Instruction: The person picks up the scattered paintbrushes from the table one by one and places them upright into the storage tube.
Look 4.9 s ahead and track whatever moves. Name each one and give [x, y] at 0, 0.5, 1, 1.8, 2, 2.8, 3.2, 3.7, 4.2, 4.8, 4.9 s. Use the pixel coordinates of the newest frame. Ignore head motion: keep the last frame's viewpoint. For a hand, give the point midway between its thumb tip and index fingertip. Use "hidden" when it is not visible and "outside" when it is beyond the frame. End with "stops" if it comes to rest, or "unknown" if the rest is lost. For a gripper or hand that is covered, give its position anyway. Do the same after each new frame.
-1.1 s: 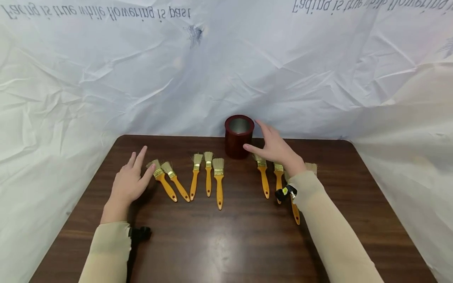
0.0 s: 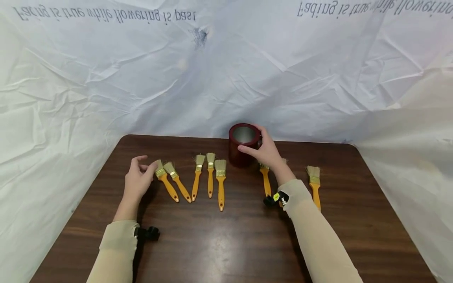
dark red storage tube: [244, 145] [248, 159] [250, 161] stops
wide yellow-handled paintbrush: [166, 182] [166, 182] [166, 182] [158, 175] [157, 175] [155, 166] [159, 163] [176, 143] [211, 117] [249, 139] [249, 144]
left hand: [150, 159] [152, 164] [157, 171] [156, 171] [155, 172] [154, 164] [158, 162] [177, 140] [213, 114] [250, 135] [250, 137]
right hand: [248, 136] [252, 151] stops

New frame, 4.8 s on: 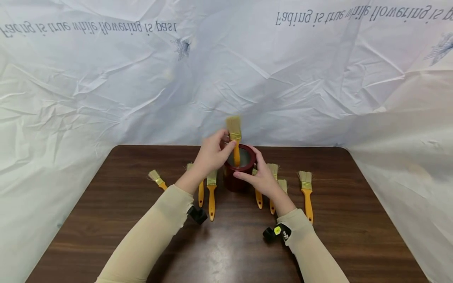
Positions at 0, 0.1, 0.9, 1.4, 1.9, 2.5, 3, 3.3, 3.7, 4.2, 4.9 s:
wide yellow-handled paintbrush: [236, 145] [236, 149] [238, 160] stops
narrow yellow-handled paintbrush: [163, 186] [163, 186] [163, 186] [163, 186] [163, 186] [164, 189] [160, 184] [156, 180] [154, 179] [154, 179] [162, 164]
left hand: [236, 140] [237, 143] [236, 149] [229, 147] [190, 155] [163, 183] [161, 183] [157, 180] [155, 180] [154, 180] [162, 164]

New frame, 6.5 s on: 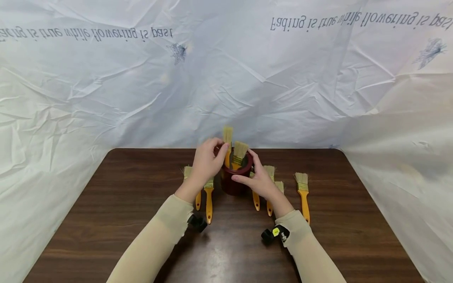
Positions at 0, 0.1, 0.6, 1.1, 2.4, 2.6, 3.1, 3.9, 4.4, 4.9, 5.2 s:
narrow yellow-handled paintbrush: [227, 151] [227, 153] [229, 164] [229, 164] [229, 164] [229, 164] [229, 164] [229, 164] [229, 164] hidden hidden
narrow yellow-handled paintbrush: [186, 178] [186, 178] [186, 178] [186, 178] [183, 189] [182, 189] [174, 184] [175, 167] [192, 139] [226, 139] [230, 152]
left hand: [229, 147] [229, 149] [227, 149] [226, 151] [186, 182] [183, 184] [175, 182] [177, 164] [195, 136] [227, 136] [231, 147]

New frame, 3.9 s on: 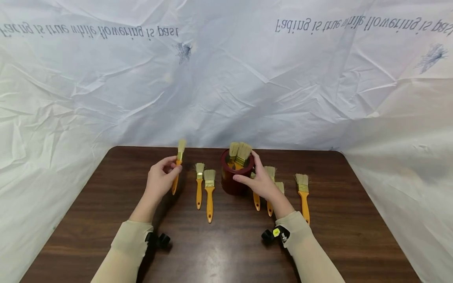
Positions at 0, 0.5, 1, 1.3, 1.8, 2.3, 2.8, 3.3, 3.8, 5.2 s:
narrow yellow-handled paintbrush: [178, 166] [196, 138] [229, 139] [233, 152] [235, 164] stops
narrow yellow-handled paintbrush: [199, 186] [199, 186] [199, 186] [199, 186] [199, 186] [199, 186] [199, 186] [199, 186] [199, 187] [187, 178]
left hand: [179, 163] [197, 135] [230, 135] [234, 146] [231, 152] [226, 150] [205, 158] [198, 174] [197, 180] [188, 177]

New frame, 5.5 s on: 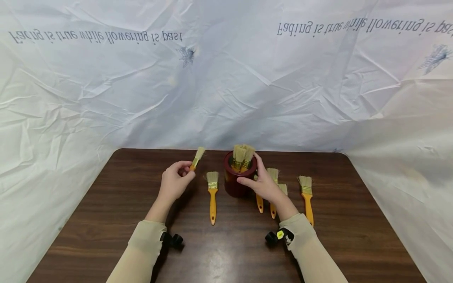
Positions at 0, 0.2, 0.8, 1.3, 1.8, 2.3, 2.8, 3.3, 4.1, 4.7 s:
narrow yellow-handled paintbrush: [192, 169] [192, 167] [200, 159] [236, 140] [246, 160] [245, 168] stops
left hand: [193, 170] [193, 166] [200, 157] [236, 137] [248, 156] [245, 157] [237, 153] [222, 159] [210, 184] [216, 193]

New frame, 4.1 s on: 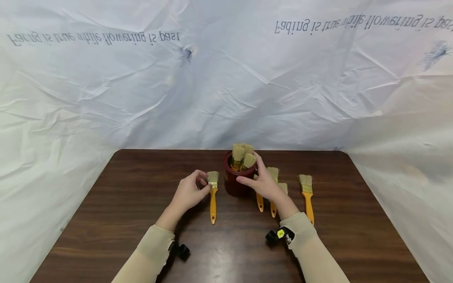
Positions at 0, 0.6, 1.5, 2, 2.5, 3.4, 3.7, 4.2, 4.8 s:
wide yellow-handled paintbrush: [213, 197] [214, 196] [198, 186] [197, 168] [195, 161] [227, 136] [238, 162] [235, 164] [232, 166]
left hand: [209, 183] [216, 193] [200, 185] [198, 168] [195, 159] [226, 131] [235, 145] [232, 148] [227, 150]

